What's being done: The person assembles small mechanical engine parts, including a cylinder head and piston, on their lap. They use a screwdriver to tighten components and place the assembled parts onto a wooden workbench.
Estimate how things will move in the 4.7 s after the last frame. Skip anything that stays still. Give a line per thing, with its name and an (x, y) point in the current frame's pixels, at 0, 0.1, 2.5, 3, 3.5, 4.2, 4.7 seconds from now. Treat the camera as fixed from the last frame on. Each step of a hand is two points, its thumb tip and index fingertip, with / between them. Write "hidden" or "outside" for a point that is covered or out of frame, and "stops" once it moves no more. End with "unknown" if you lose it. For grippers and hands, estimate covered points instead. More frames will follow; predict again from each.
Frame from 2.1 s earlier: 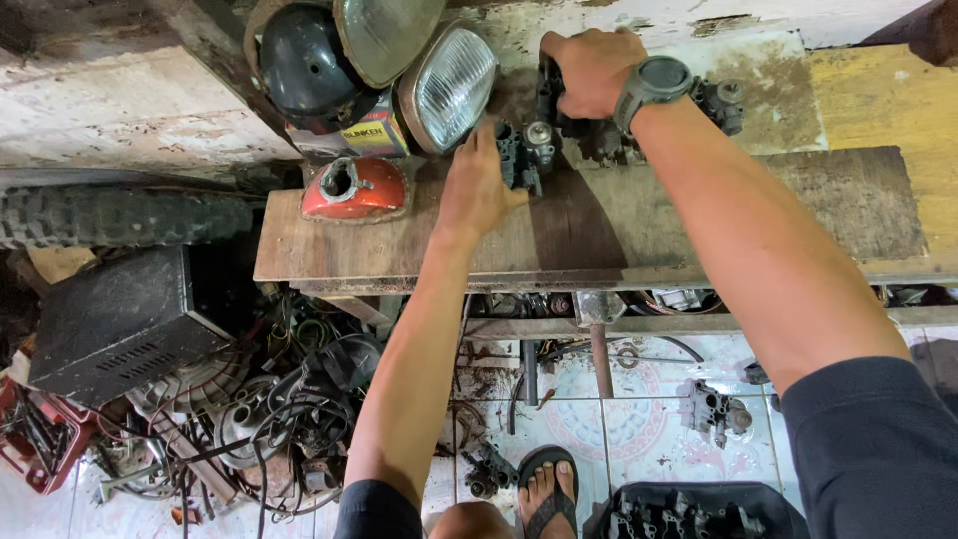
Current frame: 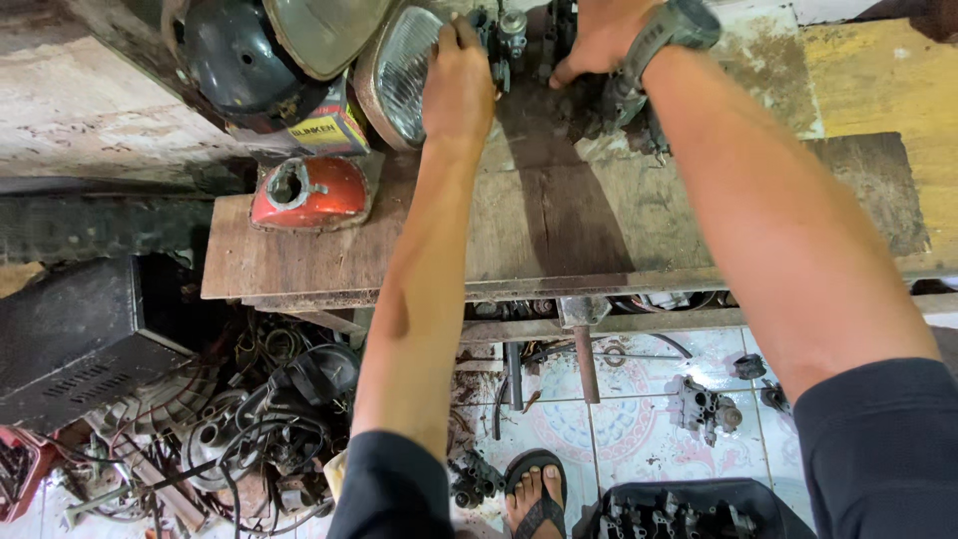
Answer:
grey carburetor with silver cap: (500, 40) (497, 31) (454, 70) (457, 61) (460, 51) (467, 28) (467, 28)
dark grey carburetor: hidden (558, 26) hidden (480, 65) (502, 28) stops
grimy black carburetor: (621, 108) (621, 108) (621, 108) (621, 108) (621, 108) (637, 83) (614, 80)
left hand: (485, 90)/(455, 12) (470, 107)/(451, 32) (460, 107)/(444, 88) (459, 68)/(445, 56) (451, 83)/(432, 63) (497, 226)/(508, 207) (490, 207)/(498, 193)

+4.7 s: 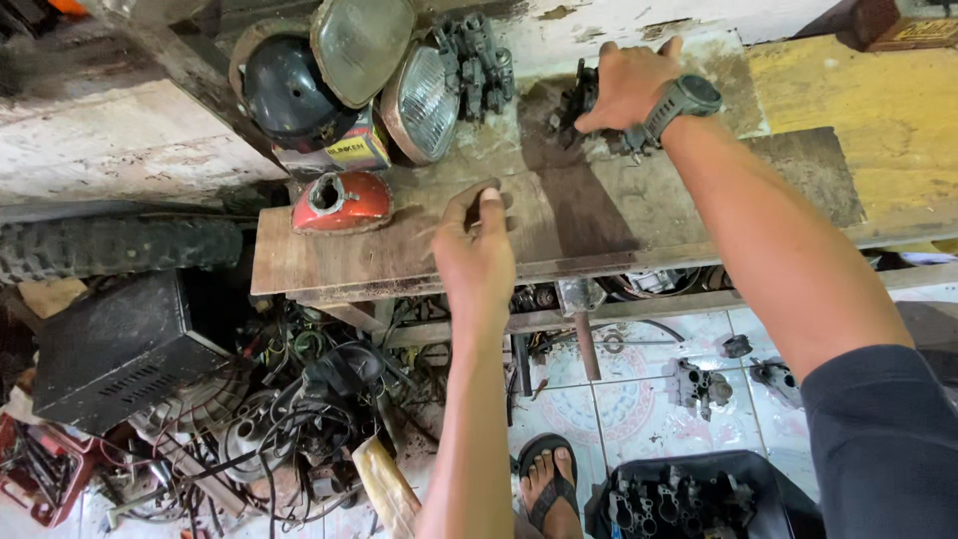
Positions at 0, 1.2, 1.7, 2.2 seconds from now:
grimy black carburetor: (581, 102) (523, 53) (535, 61) (548, 68)
left hand: (491, 201)/(497, 191) (478, 202)/(482, 188) stops
right hand: (578, 126)/(604, 72) (524, 80)/(526, 14) unknown

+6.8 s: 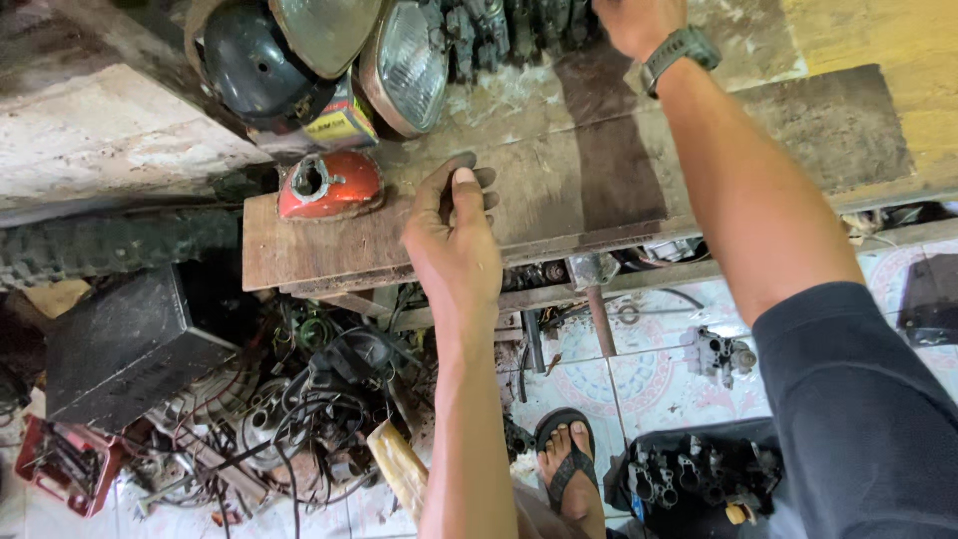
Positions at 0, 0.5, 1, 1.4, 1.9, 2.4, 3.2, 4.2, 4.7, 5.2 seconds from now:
grimy black carburetor: (533, 24) (533, 24) (533, 24) (533, 24) (533, 24) (533, 24) (533, 24) (531, 10) (585, 4) outside
dark carburetor with round brownish cap: hidden (602, 39) (602, 39) (602, 39) (602, 39) (602, 39) (602, 39) outside outside outside
grey carburetor with open bore and round cap: (723, 356) (723, 356) (723, 356) (723, 356) (727, 351) (721, 361) (591, 208) (544, 108) (565, 83) (561, 67)
left hand: (461, 184)/(473, 168) (486, 197)/(496, 179) (714, 288)/(721, 284) (766, 410)/(744, 437) (677, 436)/(669, 436) (681, 394)/(671, 397) (599, 208)/(521, 219) (529, 107)/(525, 154) (550, 75)/(538, 108) (547, 51)/(537, 97)

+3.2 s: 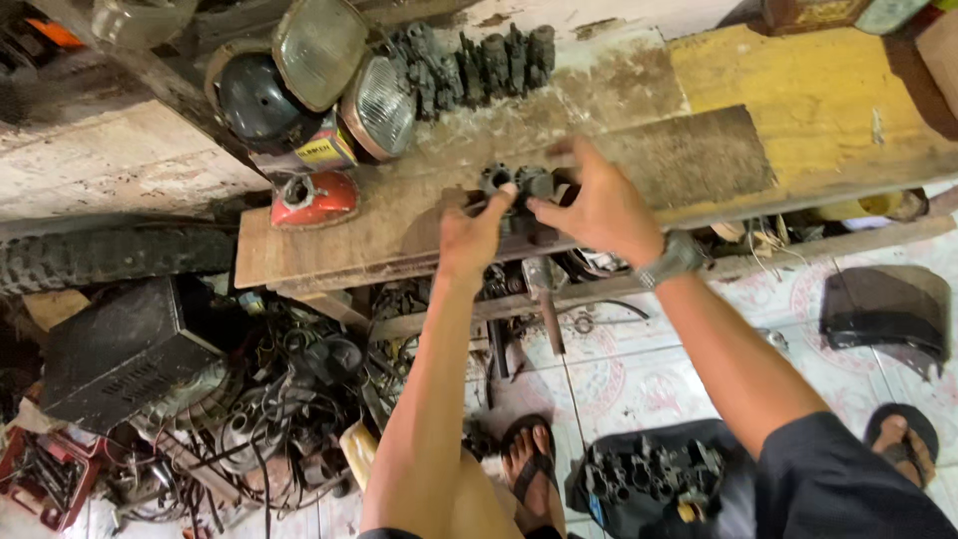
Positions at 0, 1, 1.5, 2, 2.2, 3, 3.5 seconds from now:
grimy black carburetor: (485, 67) (485, 61) (524, 55) (548, 49) (538, 52) (538, 52) (531, 47)
dark carburetor with round brownish cap: (528, 57) (517, 48) (562, 41) (602, 31) (607, 50) stops
grey carburetor with open bore and round cap: (518, 195) (491, 129) (508, 111) (505, 99) (498, 99) (473, 70) (474, 76)
left hand: (522, 193)/(473, 214) (480, 129)/(482, 169) (498, 106)/(493, 134) (495, 88)/(492, 126) (485, 109)/(477, 123) (428, 83)/(397, 83) (442, 135)/(425, 126)
right hand: (522, 204)/(547, 155) (509, 70)/(509, 29) (548, 61)/(552, 24) (573, 61)/(564, 20) (523, 88)/(541, 56) (492, 66)/(497, 37) (541, 31)/outside

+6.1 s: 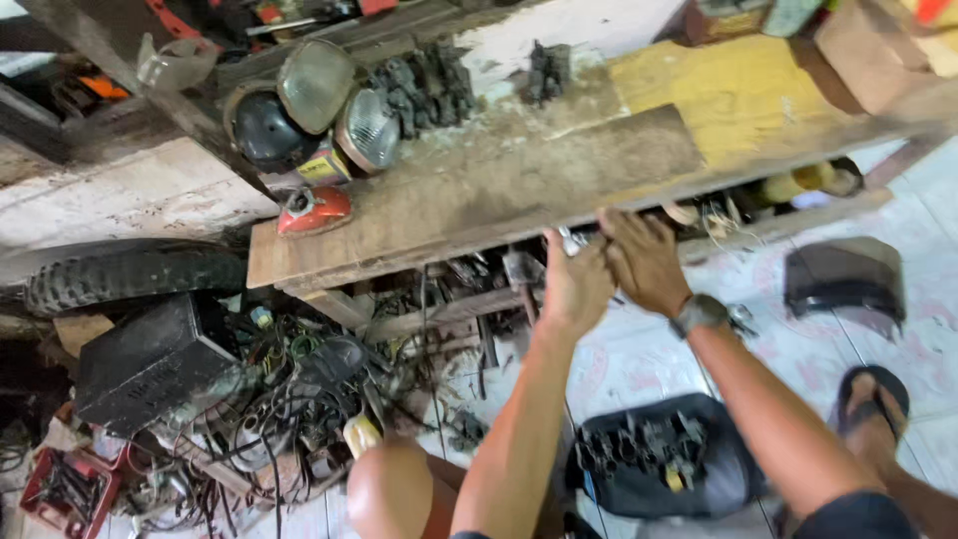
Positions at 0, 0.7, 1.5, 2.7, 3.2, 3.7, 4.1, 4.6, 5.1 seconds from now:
open carburetor body: (629, 445) (629, 445) (629, 445) (652, 414) (706, 451) (720, 483) (722, 484) (715, 476) (707, 477)
silver carburetor cap with slide piston: hidden (704, 428) (702, 419) (766, 400) (891, 507) outside (884, 533) (852, 505) (832, 494)
left hand: (545, 226)/(615, 220) (619, 329)/(627, 325) (593, 401)/(585, 388) (653, 444)/(640, 403) (707, 476)/(695, 420) (726, 522)/(716, 456) (732, 476)/(727, 450) (720, 462)/(719, 452) (704, 458)/(703, 457)
right hand: (612, 249)/(603, 228) (851, 402)/(831, 386) (688, 427)/(694, 416) (738, 404)/(729, 379) (810, 465)/(787, 416) (804, 491)/(790, 443) (785, 471)/(782, 425) (759, 464)/(759, 421) (754, 459)/(757, 419)

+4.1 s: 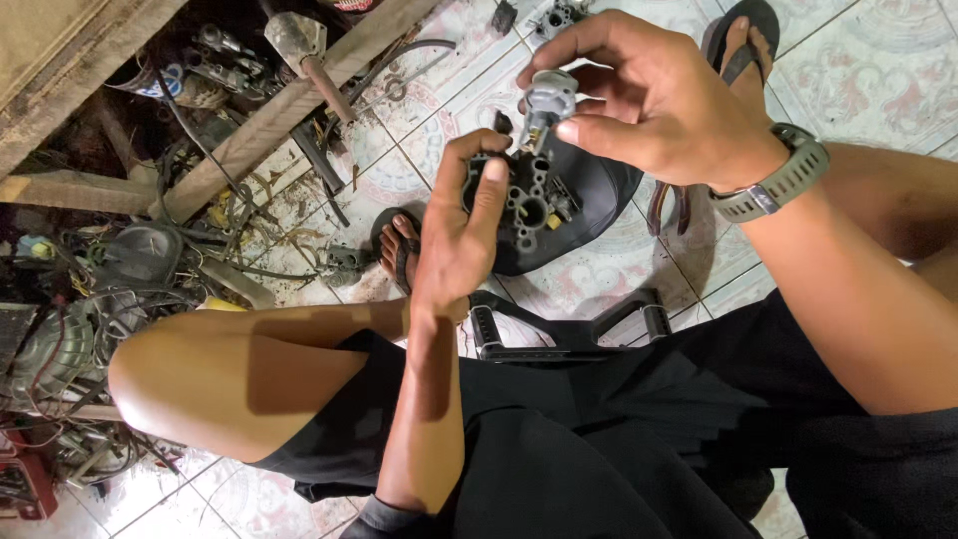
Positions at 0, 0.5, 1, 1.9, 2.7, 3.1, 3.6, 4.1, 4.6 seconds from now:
open carburetor body: (513, 195) (516, 190) (515, 197) (515, 204) (509, 196) (509, 194) (500, 207) (500, 229) (503, 208)
silver carburetor cap with slide piston: (548, 103) (529, 93) (514, 98) (502, 98) (482, 88) (479, 84) (449, 114) (413, 181) (425, 187)
left hand: (499, 174)/(507, 151) (503, 169)/(507, 159) (496, 175)/(500, 177) (500, 179)/(508, 172) (497, 173)/(502, 170) (498, 171)/(505, 167) (413, 171)/(493, 164) (399, 182)/(500, 187) (386, 202)/(482, 181)
right hand: (563, 139)/(542, 74) (544, 149)/(527, 89) (544, 148)/(529, 90) (539, 159)/(523, 101) (535, 150)/(524, 98) (539, 148)/(526, 97) (526, 178)/(504, 124) (518, 213)/(466, 204) (490, 259)/(478, 167)

